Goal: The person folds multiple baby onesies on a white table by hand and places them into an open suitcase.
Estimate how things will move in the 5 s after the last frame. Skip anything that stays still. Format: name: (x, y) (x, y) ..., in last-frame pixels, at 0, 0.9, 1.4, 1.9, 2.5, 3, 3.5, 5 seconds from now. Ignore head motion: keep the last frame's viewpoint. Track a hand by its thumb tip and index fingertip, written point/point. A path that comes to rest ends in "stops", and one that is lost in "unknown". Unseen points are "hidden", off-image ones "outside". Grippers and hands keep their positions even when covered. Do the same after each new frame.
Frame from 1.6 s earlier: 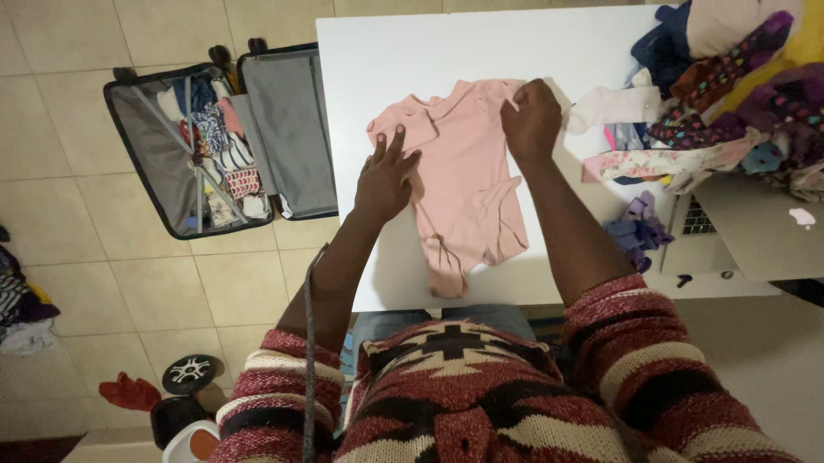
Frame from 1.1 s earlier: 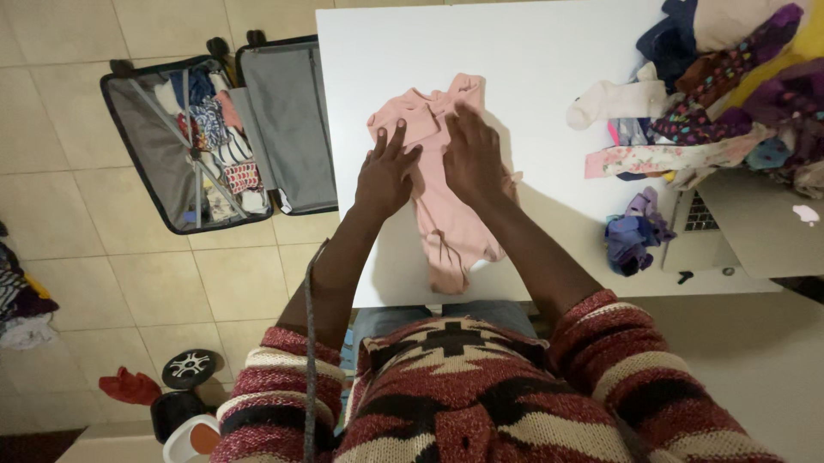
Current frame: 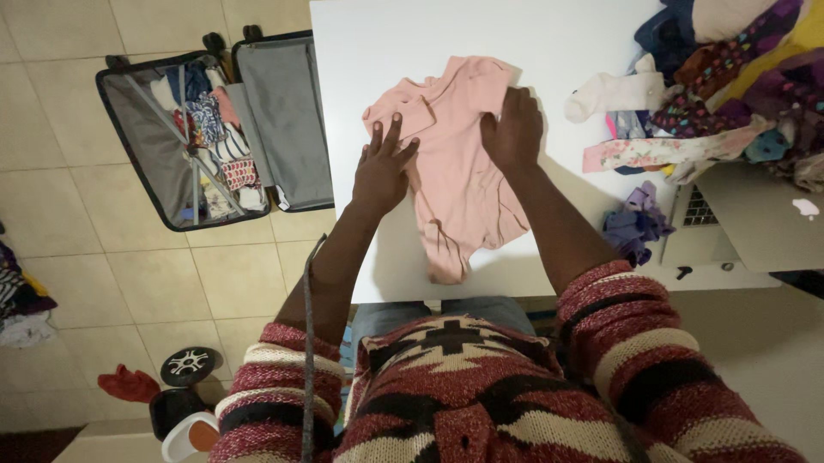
left hand: (399, 174)/(417, 141) (402, 178)/(419, 145) (403, 179)/(420, 147) (402, 180)/(420, 146) (400, 178)/(419, 145) (402, 176)/(420, 143) (402, 179)/(418, 144) (393, 143)/(383, 126)
right hand: (490, 117)/(505, 98) (578, 62)/(588, 61) (613, 35)/(626, 30) (605, 25)/(628, 23) (571, 56)/(596, 53) (521, 77)/(538, 73) (506, 89)/(513, 85) (483, 104)/(490, 92)

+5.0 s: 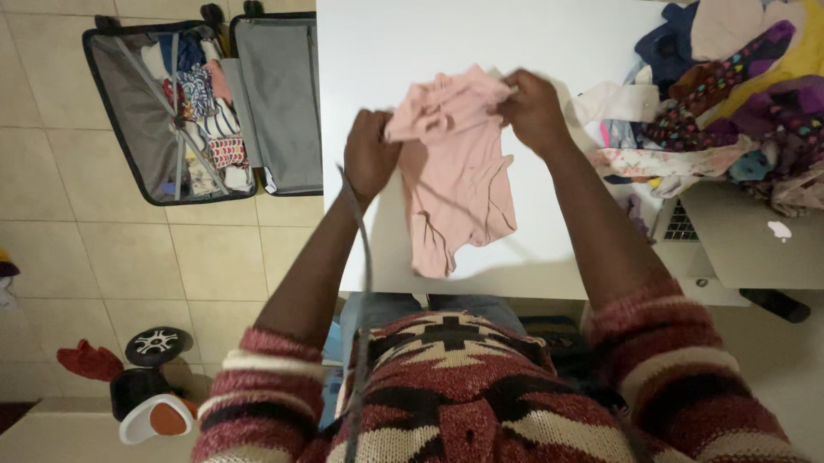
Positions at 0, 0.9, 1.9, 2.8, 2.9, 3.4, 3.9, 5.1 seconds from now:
pink long-sleeved baby onesie: (453, 161) (439, 221) (424, 207) (433, 212) (434, 211) (436, 206) (435, 199) (437, 199)
left hand: (399, 139)/(391, 121) (377, 243)/(378, 237) (355, 233)/(356, 224) (408, 227)/(395, 216) (410, 223)/(400, 217) (406, 209)/(399, 193) (411, 243)/(418, 222) (404, 193)/(382, 176)
right hand: (492, 107)/(500, 96) (489, 211)/(495, 204) (418, 279)/(414, 245) (448, 205)/(450, 196) (450, 203)/(451, 194) (453, 199)/(448, 183) (442, 223)/(431, 209) (469, 180)/(487, 160)

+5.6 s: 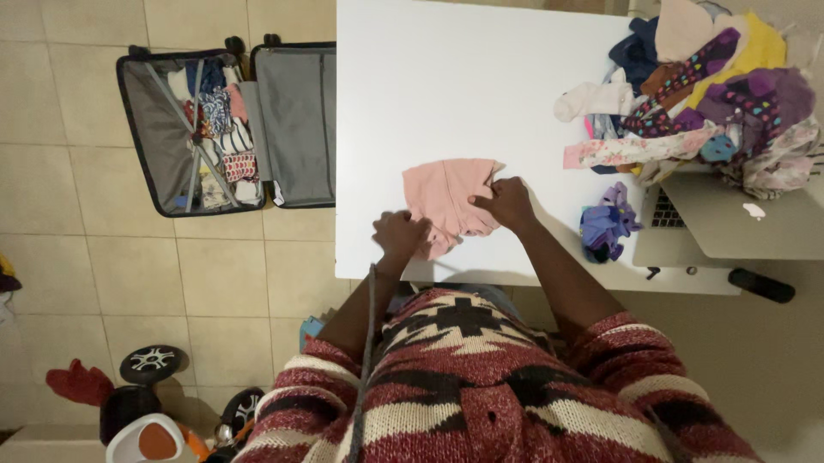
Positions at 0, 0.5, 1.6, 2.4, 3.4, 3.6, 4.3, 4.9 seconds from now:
pink long-sleeved baby onesie: (451, 202) (456, 174) (427, 219) (217, 269) outside outside outside outside
left hand: (421, 227)/(408, 219) (445, 204)/(425, 166) (416, 286)/(422, 253) (228, 305)/(227, 281) outside outside outside outside
right hand: (472, 204)/(497, 206) (448, 196)/(455, 175) (396, 216)/(399, 188) (239, 297)/(249, 261) (24, 369)/(27, 348) (5, 353)/(6, 332) (74, 292)/(84, 271) (7, 298)/(31, 276)

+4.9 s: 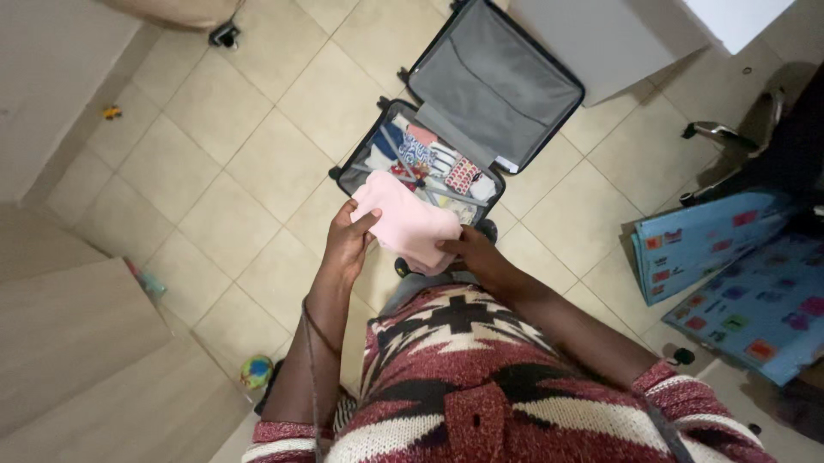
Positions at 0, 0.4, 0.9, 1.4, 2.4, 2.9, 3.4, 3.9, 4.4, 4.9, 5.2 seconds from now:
pink long-sleeved baby onesie: (407, 223) (403, 167) (451, 190) (446, 194) (350, 52) stops
left hand: (379, 210)/(372, 194) (384, 143)/(379, 129) (429, 179)/(423, 176) (430, 195)/(430, 188) (422, 226)/(422, 208) (413, 264)/(419, 237) (513, 205)/(551, 166) outside outside unknown
right hand: (441, 242)/(433, 233) (441, 180)/(443, 172) (474, 193)/(488, 187) (460, 199)/(468, 193) (430, 230)/(441, 215) (430, 259)/(447, 239) (570, 208)/(623, 193) (796, 55)/outside outside unknown

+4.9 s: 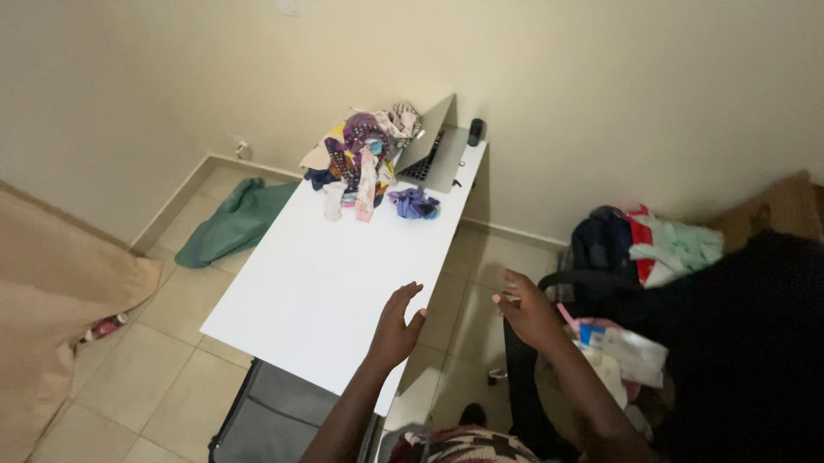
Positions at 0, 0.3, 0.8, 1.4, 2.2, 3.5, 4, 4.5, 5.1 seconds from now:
cream onesie with black stripes: (404, 120) (404, 120) (404, 120) (404, 120) (428, 131) (369, 280) (397, 277) (387, 227) (382, 223)
left hand: (425, 311)/(420, 287) (458, 257)/(449, 237) (453, 215)/(442, 199) (422, 207)/(407, 203) (393, 276)/(375, 281) (365, 248)/(368, 224) (401, 250)/(393, 250) (409, 224)/(365, 250) (392, 245)/(389, 236)
right hand: (494, 296)/(505, 270) (505, 239)/(509, 218) (476, 191)/(472, 180) (425, 156)/(422, 147) (428, 115)/(426, 117) (428, 236)/(426, 246) (395, 213)/(396, 215) (407, 223)/(404, 225) (403, 204)/(387, 182)

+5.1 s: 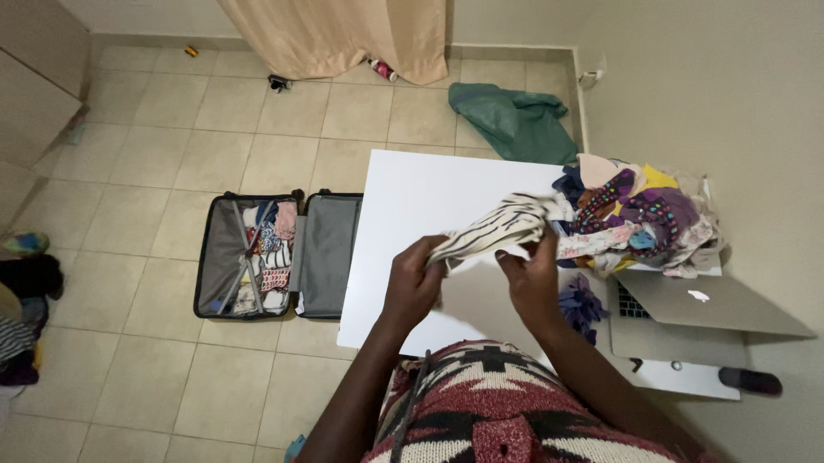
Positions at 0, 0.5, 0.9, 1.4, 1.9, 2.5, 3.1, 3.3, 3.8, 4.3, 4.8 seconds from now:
cream onesie with black stripes: (492, 231) (458, 306) (453, 304) (453, 298) (456, 298) (462, 294) (470, 261) (481, 266) (495, 260) (504, 283) (475, 263)
left hand: (437, 256)/(450, 247) (471, 331)/(463, 300) (438, 308)/(447, 275) (436, 265)/(439, 262) (430, 294)/(431, 288) (435, 312)/(436, 300) (443, 283)/(437, 255) (434, 286)/(434, 242) (427, 270)/(424, 234) (426, 298)/(436, 287) (430, 216)/(435, 195)
right hand: (500, 251)/(526, 220) (475, 306)/(464, 267) (475, 301)/(473, 293) (461, 295)/(468, 274) (480, 340)/(485, 337) (471, 312)/(477, 304) (479, 283)/(493, 266) (508, 276)/(515, 266) (544, 245)/(551, 233) (558, 297)/(560, 273) (542, 211)/(558, 186)

